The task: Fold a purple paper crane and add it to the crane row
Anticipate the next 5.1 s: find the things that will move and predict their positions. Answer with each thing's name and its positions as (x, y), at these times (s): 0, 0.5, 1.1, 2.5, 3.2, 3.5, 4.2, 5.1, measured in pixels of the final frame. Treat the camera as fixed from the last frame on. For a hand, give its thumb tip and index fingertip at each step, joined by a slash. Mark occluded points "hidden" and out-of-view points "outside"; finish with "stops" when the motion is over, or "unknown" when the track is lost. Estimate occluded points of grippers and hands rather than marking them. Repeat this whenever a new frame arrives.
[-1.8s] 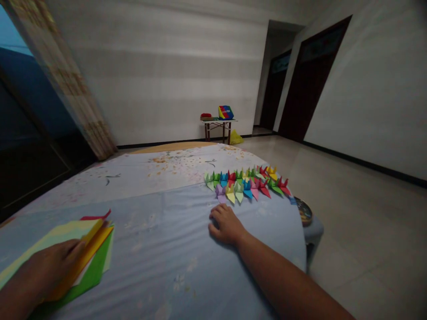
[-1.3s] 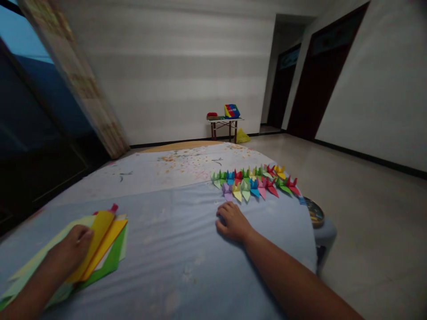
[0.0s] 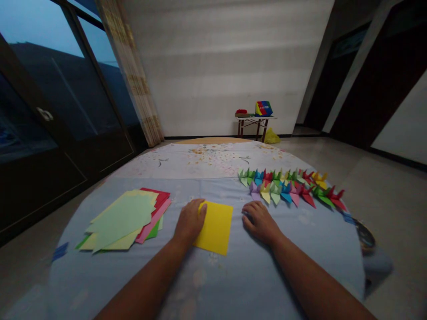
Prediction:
bright yellow origami paper sheet: (212, 227) (207, 226) (215, 223) (212, 221) (222, 217) stops
left hand: (204, 206)/(205, 202) (189, 215)/(188, 206) (197, 213)/(198, 205) (209, 199)/(214, 203) (211, 216)/(211, 204) (207, 215)/(205, 204) (206, 215)/(207, 207) (205, 212)/(207, 208)
right hand: (245, 217)/(242, 212) (225, 242)/(218, 228) (238, 227)/(234, 212) unknown

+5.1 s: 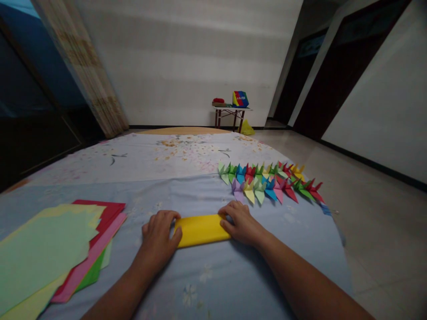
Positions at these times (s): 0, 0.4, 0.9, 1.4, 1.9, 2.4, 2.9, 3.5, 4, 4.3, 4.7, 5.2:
left hand: (177, 227)/(180, 221) (181, 222)/(179, 215) (182, 221)/(177, 213) (182, 221)/(177, 212) (182, 221)/(179, 212) (184, 222)/(183, 214) (185, 223)/(185, 215) (184, 223)/(184, 212) (184, 223)/(182, 211) (184, 223)/(183, 212) (185, 225)/(186, 217) (181, 231)/(191, 218)
right hand: (223, 222)/(220, 217) (225, 222)/(223, 217) (223, 215)/(223, 208) (223, 213)/(224, 206) (224, 212)/(223, 204) (223, 212)/(222, 206) (224, 212)/(223, 206) (225, 214)/(223, 207) (225, 214)/(223, 207) (225, 214)/(223, 208) (225, 214)/(223, 209) (224, 218)/(219, 214)

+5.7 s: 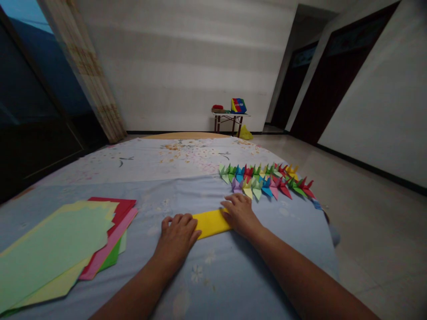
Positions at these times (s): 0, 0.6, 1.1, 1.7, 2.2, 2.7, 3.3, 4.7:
left hand: (197, 229)/(198, 226) (198, 230)/(198, 227) (197, 229)/(198, 226) (218, 266)/(209, 236) (206, 254)/(198, 236) (217, 262)/(209, 237) (208, 241)/(211, 235) (204, 230)/(201, 215)
right hand: (223, 212)/(219, 205) (212, 262)/(212, 228) (219, 220)/(217, 213) (215, 225)/(211, 217) (215, 225)/(211, 218) (232, 217)/(229, 207) (220, 233)/(218, 229) (219, 222)/(217, 209)

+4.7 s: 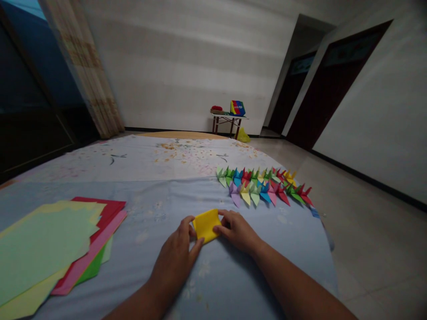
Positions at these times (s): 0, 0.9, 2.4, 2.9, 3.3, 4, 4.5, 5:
left hand: (199, 238)/(196, 221) (204, 256)/(203, 239) (200, 238)/(203, 237) (200, 240)/(202, 237) (200, 240)/(201, 234) (198, 235)/(199, 233) (198, 239)/(199, 233) (198, 242)/(199, 233)
right hand: (215, 229)/(213, 214) (214, 226)/(212, 215) (214, 227)/(213, 216) (212, 232)/(212, 212) (209, 236)/(214, 210) (209, 235)/(212, 209) (228, 227)/(227, 206) (221, 228)/(221, 208)

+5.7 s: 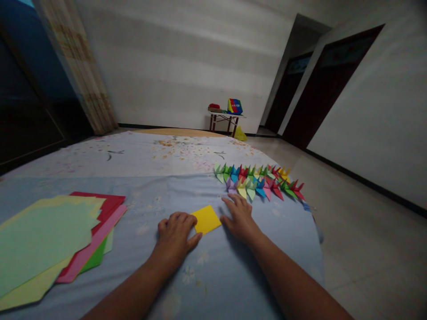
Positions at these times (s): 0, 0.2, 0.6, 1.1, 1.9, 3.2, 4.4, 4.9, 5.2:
bright yellow origami paper sheet: (206, 220) (204, 220) (198, 221) (203, 218) (202, 224) (198, 221) stops
left hand: (197, 233)/(197, 226) (198, 231)/(198, 223) (190, 222)/(186, 206) (202, 233)/(209, 230) (208, 245)/(207, 231) (209, 247)/(209, 231) (208, 245)/(208, 228) (208, 246)/(212, 227) (208, 245)/(212, 227)
right hand: (221, 217)/(220, 200) (215, 219)/(213, 209) (213, 225)/(207, 203) (211, 220)/(210, 220) (223, 228)/(218, 227) (214, 217)/(213, 215) (216, 218)/(219, 210) (215, 217)/(219, 209) (220, 216)/(220, 209)

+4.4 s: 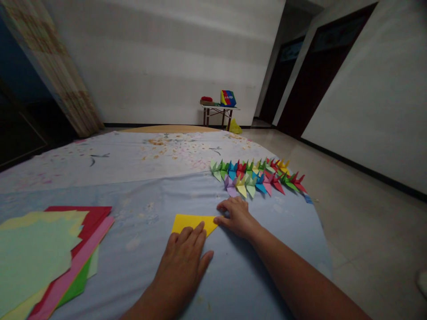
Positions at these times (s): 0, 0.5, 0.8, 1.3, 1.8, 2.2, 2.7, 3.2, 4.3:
bright yellow origami paper sheet: (195, 227) (194, 226) (195, 227) (196, 226) (195, 227) (195, 228) (196, 227) (196, 227) (205, 222)
left hand: (209, 253)/(207, 233) (208, 254)/(211, 232) (209, 253)/(211, 232) (209, 253)/(212, 232) (204, 264)/(208, 238) (204, 263)/(206, 243) (203, 262)/(206, 244) (205, 255)/(207, 247) (196, 223)/(195, 236)
right hand: (215, 221)/(218, 211) (215, 220)/(218, 210) (219, 218)/(219, 210) (218, 214)/(218, 204) (210, 225)/(213, 211) (207, 227)/(211, 209) (222, 218)/(226, 206) (222, 215)/(222, 209) (211, 215)/(210, 213)

